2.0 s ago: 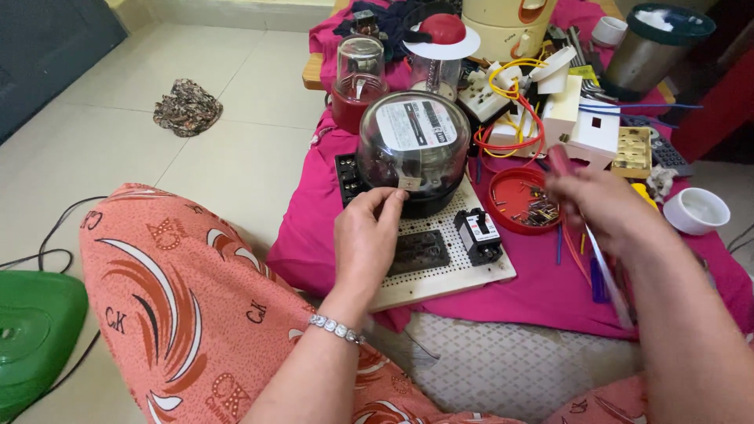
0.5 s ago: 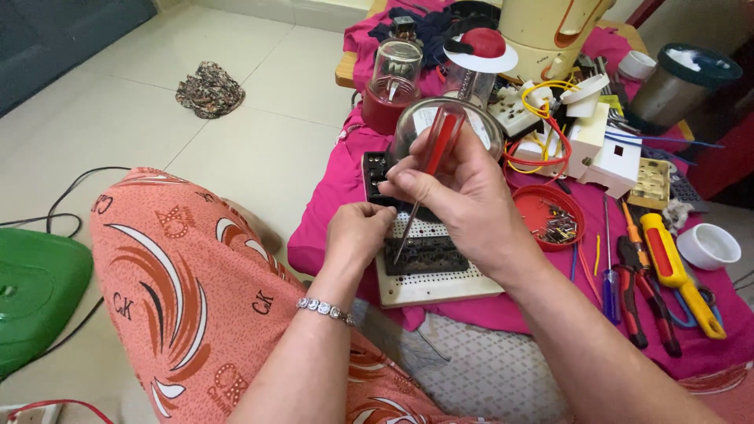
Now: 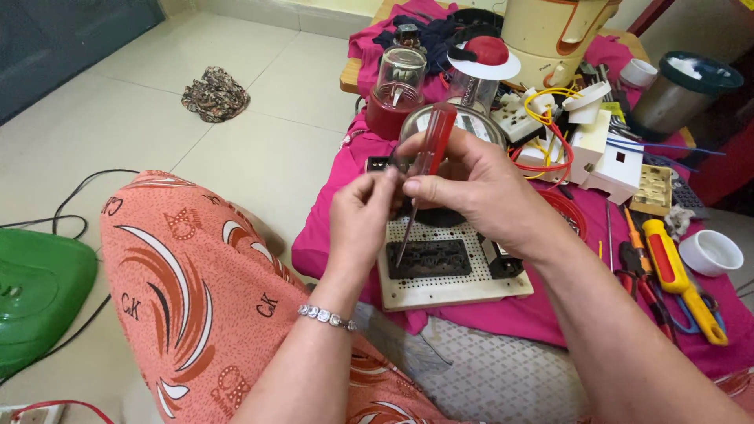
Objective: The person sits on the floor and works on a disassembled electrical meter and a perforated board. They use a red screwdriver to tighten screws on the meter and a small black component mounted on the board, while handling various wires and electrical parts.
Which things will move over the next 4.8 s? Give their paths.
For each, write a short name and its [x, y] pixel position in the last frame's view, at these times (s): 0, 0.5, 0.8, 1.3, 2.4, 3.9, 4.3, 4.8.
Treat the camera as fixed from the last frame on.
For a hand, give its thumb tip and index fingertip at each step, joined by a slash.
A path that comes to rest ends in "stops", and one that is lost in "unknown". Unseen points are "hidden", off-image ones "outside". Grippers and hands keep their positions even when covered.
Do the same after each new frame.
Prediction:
red-handled screwdriver: [423, 177] [424, 177] [426, 177] [422, 178] [426, 199] [428, 167] [430, 173] [429, 176]
left hand: [392, 175]/[405, 183] [402, 173]/[432, 192] [406, 166]/[438, 193] [406, 178]/[419, 188] [418, 192]/[436, 207] [413, 191]/[427, 187] [414, 189]/[429, 192] [414, 184]/[427, 191]
right hand: [412, 189]/[401, 154] [410, 191]/[399, 154] [415, 195]/[402, 153] [417, 147]/[417, 105] [439, 76]/[405, 122] [419, 179]/[428, 153] [428, 188]/[424, 147] [436, 186]/[433, 135]

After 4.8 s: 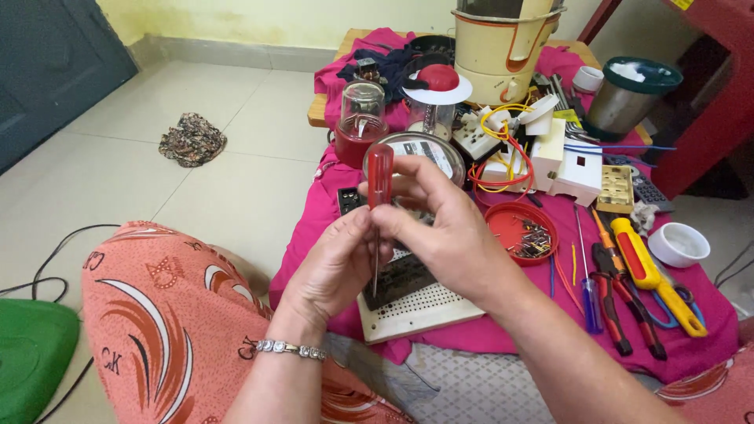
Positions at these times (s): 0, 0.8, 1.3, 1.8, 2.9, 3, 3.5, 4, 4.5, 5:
red-handled screwdriver: [378, 205] [385, 199] [386, 191] [388, 197] [385, 195] [385, 196] [386, 194] [388, 195] [398, 199] [417, 198]
left hand: [367, 213]/[383, 218] [377, 221]/[386, 207] [384, 221]/[388, 219] [380, 217]/[388, 222] [372, 206]/[395, 214] [375, 208]/[393, 206] [378, 210]/[389, 215] [377, 206]/[393, 205] [403, 240]/[413, 224] [369, 305]/[383, 292]
right hand: [380, 217]/[374, 167] [375, 212]/[380, 184] [387, 200]/[379, 182] [386, 203]/[385, 179] [382, 201]/[375, 172] [386, 200]/[369, 162] [382, 197]/[377, 154] [384, 200]/[378, 162] [406, 191]/[391, 144] [434, 178]/[426, 129]

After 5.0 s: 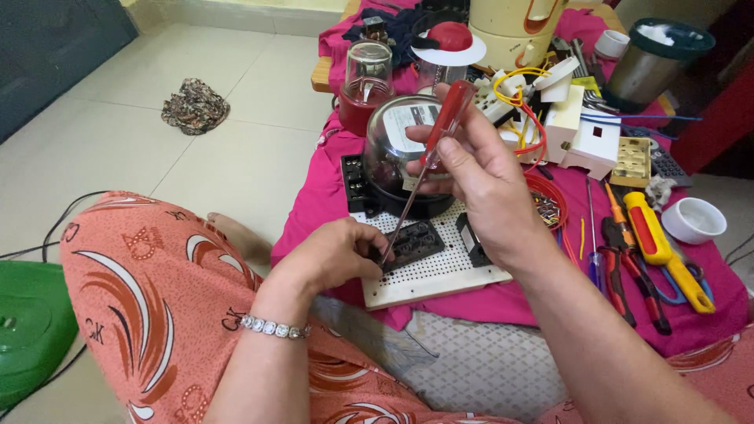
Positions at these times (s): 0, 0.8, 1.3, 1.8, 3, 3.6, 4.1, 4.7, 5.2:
red-handled screwdriver: [426, 165] [534, 167] [500, 203] [575, 247] [511, 202] [532, 223] [637, 225] [640, 236] [633, 197]
black rectangular terminal block: [408, 245] [408, 245] [408, 245] [376, 250] [460, 225] [498, 239] [593, 168] [604, 210] [581, 197]
left hand: [373, 277]/[388, 264] [388, 240]/[389, 226] [456, 232]/[459, 208] [455, 244]/[454, 233] [447, 185]/[444, 180] [476, 203]/[465, 193] [470, 224]/[471, 211] [476, 246]/[478, 227] [475, 247]/[478, 228]
right hand: [445, 142]/[438, 88] [548, 127]/[545, 118] [466, 212]/[473, 211] [526, 202]/[533, 201] [486, 212]/[480, 220] [514, 254]/[508, 245] [616, 187]/[613, 182] [617, 211]/[625, 212] [613, 204]/[629, 198]

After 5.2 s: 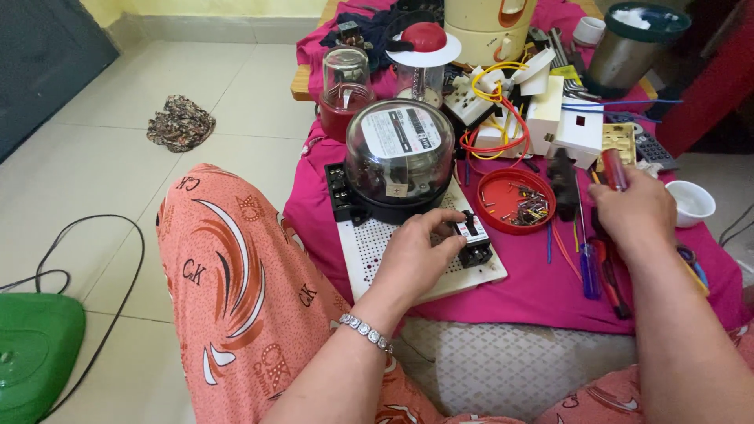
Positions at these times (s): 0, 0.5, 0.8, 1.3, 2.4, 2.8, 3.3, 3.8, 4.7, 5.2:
red-handled screwdriver: [617, 179] [611, 179] [652, 210] [640, 207] [610, 165] [573, 159] [585, 155] [569, 171] [532, 157] [522, 166]
black rectangular terminal block: [564, 184] [568, 170] [640, 146] [623, 141] hidden hidden hidden hidden [635, 137] [635, 137]
left hand: [459, 243]/[462, 224] [457, 238]/[458, 224] [452, 227]/[456, 218] [453, 229]/[458, 219] [452, 234]/[455, 217] [449, 237]/[454, 218] [478, 272]/[472, 218] [479, 268]/[464, 207] [490, 246]/[489, 236] [491, 250]/[490, 239]
right hand: [597, 188]/[614, 181] [591, 189]/[601, 196] [656, 155]/[661, 163] [643, 153]/[652, 160] [626, 108]/[595, 131] [567, 127]/[562, 163] [594, 118]/[599, 113] [567, 133]/[579, 121] [524, 164]/[534, 122] [506, 189]/[508, 157]

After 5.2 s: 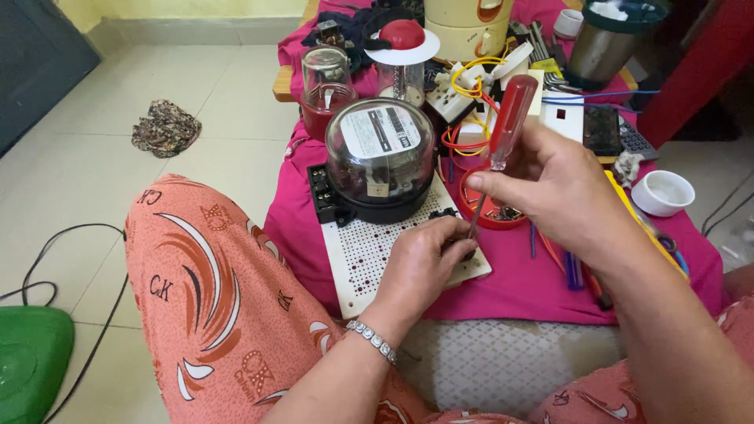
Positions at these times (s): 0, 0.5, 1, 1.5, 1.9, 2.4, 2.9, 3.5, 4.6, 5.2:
red-handled screwdriver: [496, 163] [492, 164] [495, 166] [495, 153] [503, 159] [512, 157] [512, 166] [527, 167] [517, 164] [511, 156]
left hand: [470, 248]/[469, 237] [472, 249]/[458, 247] [471, 247]/[469, 235] [469, 246]/[470, 235] [467, 255]/[471, 235] [465, 268]/[459, 247] [462, 264]/[448, 237] [464, 263]/[448, 237] [465, 260]/[452, 233] [463, 261]/[455, 234]
right hand: [481, 186]/[482, 154] [479, 194]/[484, 175] [485, 198]/[479, 172] [484, 201]/[472, 193] [486, 210]/[464, 181] [492, 208]/[474, 181] [487, 208]/[470, 185] [496, 201]/[478, 183] [491, 202]/[490, 150] [514, 163]/[524, 91]

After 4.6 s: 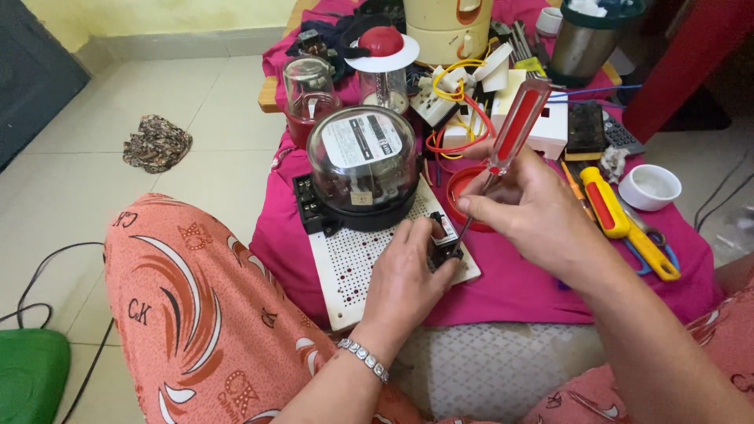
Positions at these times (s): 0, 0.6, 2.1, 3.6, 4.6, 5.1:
red-handled screwdriver: [495, 168] [485, 162] [484, 158] [485, 163] [492, 159] [493, 156]
left hand: [451, 266]/[437, 239] [450, 267]/[439, 240] [453, 259]/[454, 212] [455, 262]/[445, 255] [450, 274]/[462, 272] [463, 283]/[456, 261]
right hand: [471, 207]/[468, 156] [489, 168]/[494, 97] [498, 153]/[488, 92] [489, 163]/[505, 89] [491, 155]/[496, 106] [495, 149]/[510, 106]

